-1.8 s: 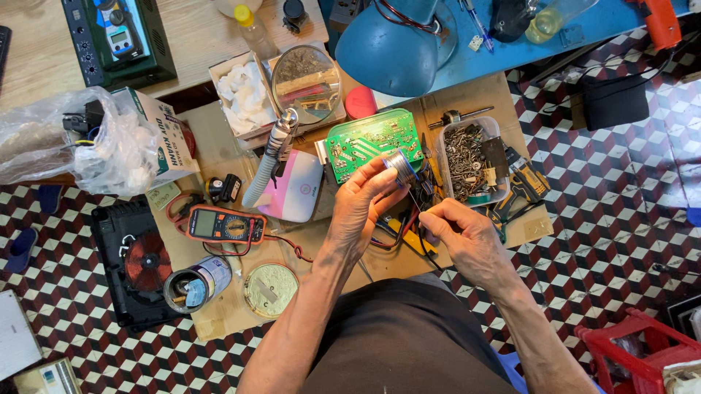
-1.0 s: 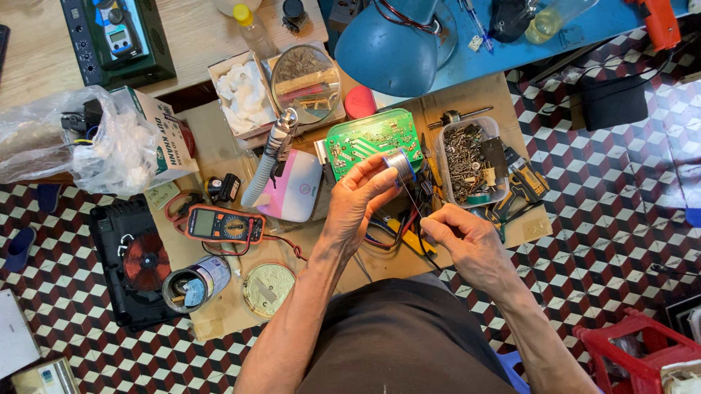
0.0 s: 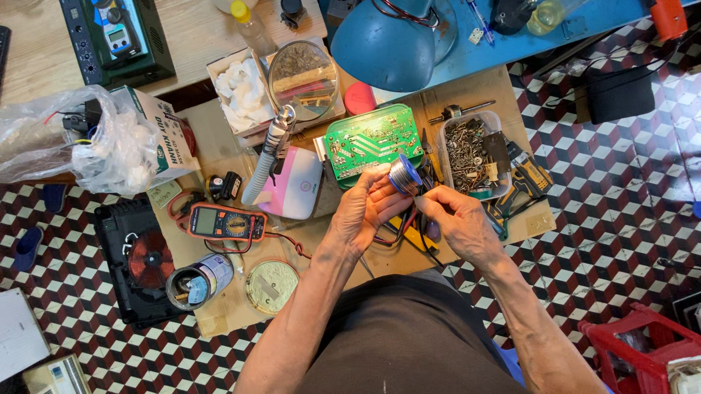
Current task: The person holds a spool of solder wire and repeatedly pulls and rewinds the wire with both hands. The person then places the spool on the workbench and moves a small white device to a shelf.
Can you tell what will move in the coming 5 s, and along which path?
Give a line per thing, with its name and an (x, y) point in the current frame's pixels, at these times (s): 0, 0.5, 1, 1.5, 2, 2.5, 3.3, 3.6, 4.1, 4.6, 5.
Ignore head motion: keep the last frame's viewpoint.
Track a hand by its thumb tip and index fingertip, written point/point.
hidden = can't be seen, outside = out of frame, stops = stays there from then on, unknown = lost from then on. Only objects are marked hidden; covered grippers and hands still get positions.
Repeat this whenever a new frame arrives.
blue spool of solder wire: (405, 176) (411, 199) (415, 204) (418, 205) (423, 210) (428, 213) (430, 216) (427, 215) (429, 210) (417, 185) (420, 181)
left hand: (378, 170)/(395, 173) (393, 194)/(408, 181) (411, 221)/(407, 174) (413, 227)/(412, 183) (415, 234)/(414, 189) (421, 244)/(417, 196) (420, 246)/(419, 196) (418, 239)/(411, 185) (427, 238)/(424, 190) (416, 209)/(404, 170) (397, 210)/(386, 141)
right hand: (421, 201)/(418, 213) (425, 180)/(421, 185) (424, 178)/(423, 184) (428, 193)/(423, 200) (438, 187)/(429, 193) (447, 176)/(437, 186) (437, 171)/(429, 187) (435, 190)/(429, 200) (438, 226)/(439, 227) (447, 187)/(424, 175) (421, 193)/(424, 158)

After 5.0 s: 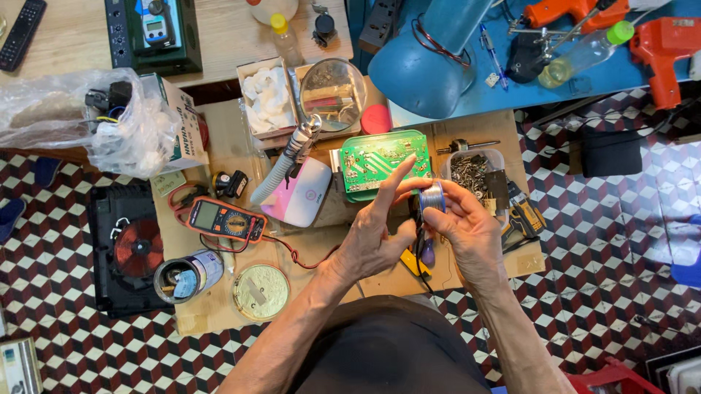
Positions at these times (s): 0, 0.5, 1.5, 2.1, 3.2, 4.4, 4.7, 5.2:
blue spool of solder wire: (432, 201) (435, 195) (439, 202) (431, 211) (405, 184) (418, 224) (420, 221) (422, 219)
left hand: (408, 226)/(408, 159) (425, 197)/(401, 156) (425, 205)/(428, 185) (418, 225)/(430, 195) (386, 180)/(394, 170) (404, 222)/(415, 202) (414, 234)/(415, 193) (413, 234)/(415, 194)
right hand: (431, 213)/(436, 180) (432, 215)/(448, 178) (430, 223)/(453, 184) (431, 227)/(432, 189) (418, 226)/(411, 228) (429, 200)/(427, 208) (433, 188)/(431, 202) (434, 197)/(429, 210)

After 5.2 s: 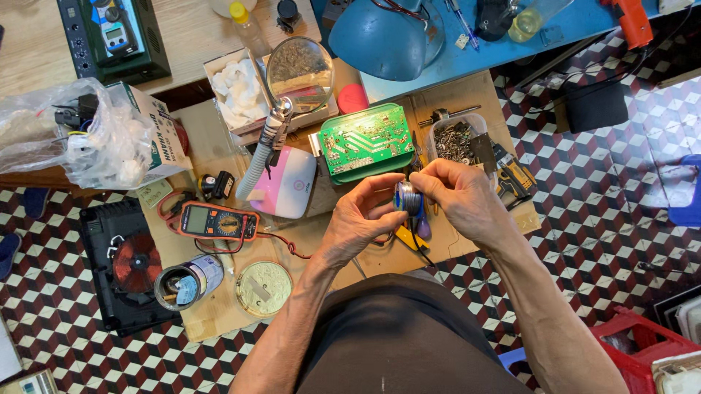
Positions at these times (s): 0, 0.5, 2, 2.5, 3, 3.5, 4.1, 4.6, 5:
blue spool of solder wire: (409, 200) (406, 178) (383, 173) (388, 170) (386, 175) (379, 176) (387, 173) (405, 181) (422, 197)
left hand: (402, 216)/(400, 177) (399, 194)/(393, 161) (365, 162)/(380, 165) (365, 160)/(391, 168) (363, 166)/(388, 169) (362, 167)/(378, 169) (378, 173)/(387, 169) (397, 193)/(401, 166) (420, 220)/(413, 179)
right hand: (417, 176)/(415, 191) (423, 207)/(417, 219) (409, 180)/(405, 193) (407, 178)/(408, 172) (404, 178)/(394, 167) (399, 184)/(395, 168) (399, 184)/(393, 169) (430, 171)/(424, 179) (423, 148)/(428, 154)

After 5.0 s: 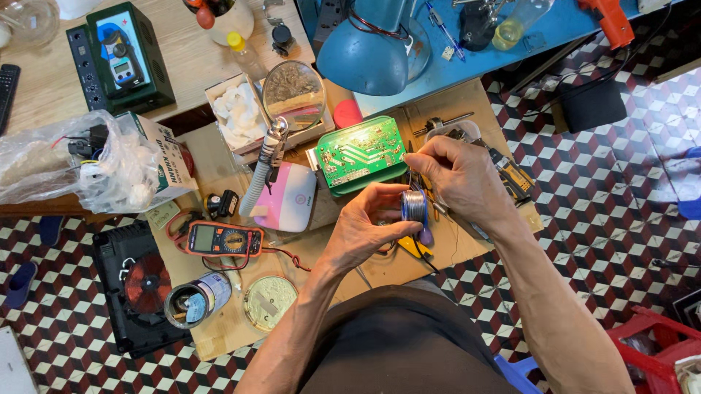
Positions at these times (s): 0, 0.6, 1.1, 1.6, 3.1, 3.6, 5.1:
blue spool of solder wire: (414, 208) (401, 180) (420, 211) (405, 190) (401, 188) (391, 189) (391, 188)
left hand: (414, 230)/(405, 191) (400, 193)/(391, 167) (417, 233)/(413, 192) (409, 214)/(393, 174) (396, 206)/(391, 174) (398, 209)/(383, 177) (391, 206)/(379, 176)
right hand: (411, 160)/(418, 165) (424, 223)/(422, 232) (426, 169)/(433, 181) (435, 225)/(434, 241) (413, 196)/(412, 207) (407, 195)/(407, 203) (408, 228)/(406, 236)

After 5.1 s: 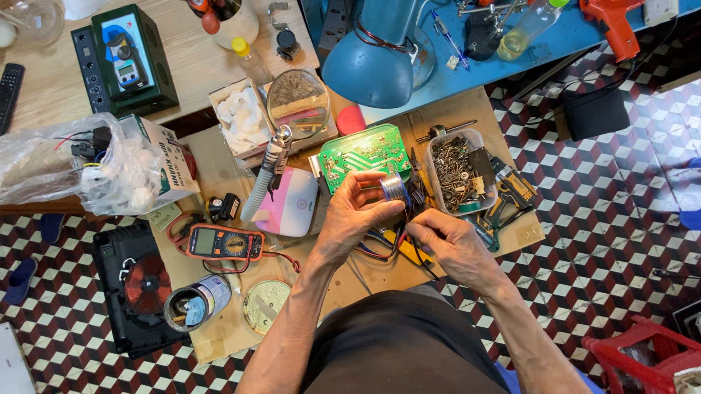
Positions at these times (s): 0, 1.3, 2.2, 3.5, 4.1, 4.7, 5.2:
blue spool of solder wire: (395, 189) (390, 185) (410, 207) (387, 189) (393, 204) (407, 217) (398, 204)
left hand: (395, 207)/(384, 177) (397, 201)/(381, 173) (413, 224)/(403, 189) (362, 185)/(398, 174) (368, 190)/(402, 179) (411, 241)/(413, 194) (406, 223)/(391, 179)
right hand: (412, 229)/(409, 237) (416, 221)/(413, 230) (431, 200)/(433, 202) (414, 218)/(417, 209) (424, 203)/(425, 201) (428, 199)/(430, 202) (428, 208)/(424, 212)

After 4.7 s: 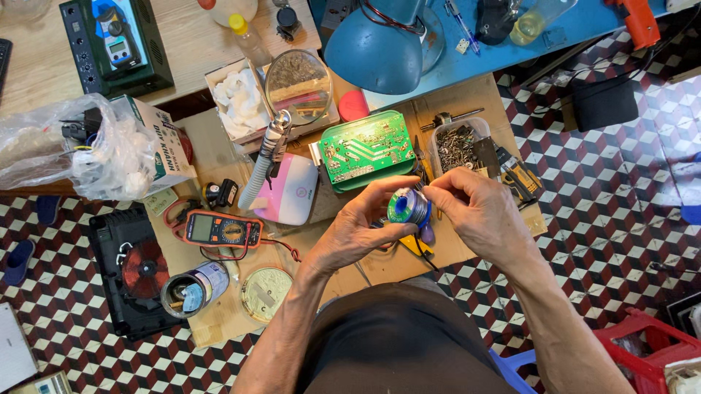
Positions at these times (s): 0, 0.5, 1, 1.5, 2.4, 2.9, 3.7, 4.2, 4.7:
blue spool of solder wire: (407, 208) (398, 195) (375, 194) (361, 190) (360, 195) (360, 193) (365, 199) (368, 192) (367, 191)
left hand: (411, 233)/(414, 184) (406, 214)/(392, 169) (392, 206)/(381, 171) (367, 202)/(359, 172) (339, 191)/(367, 186) (349, 194)/(367, 178) (361, 199)/(375, 182) (349, 188)/(378, 181) (344, 185)/(378, 184)
right hand: (430, 191)/(432, 193) (429, 199)/(424, 204) (456, 175)/(440, 168) (466, 176)/(457, 170) (392, 184)/(392, 189) (385, 196)/(380, 189) (384, 205)/(384, 194) (393, 204)/(390, 193) (421, 163)/(413, 158)

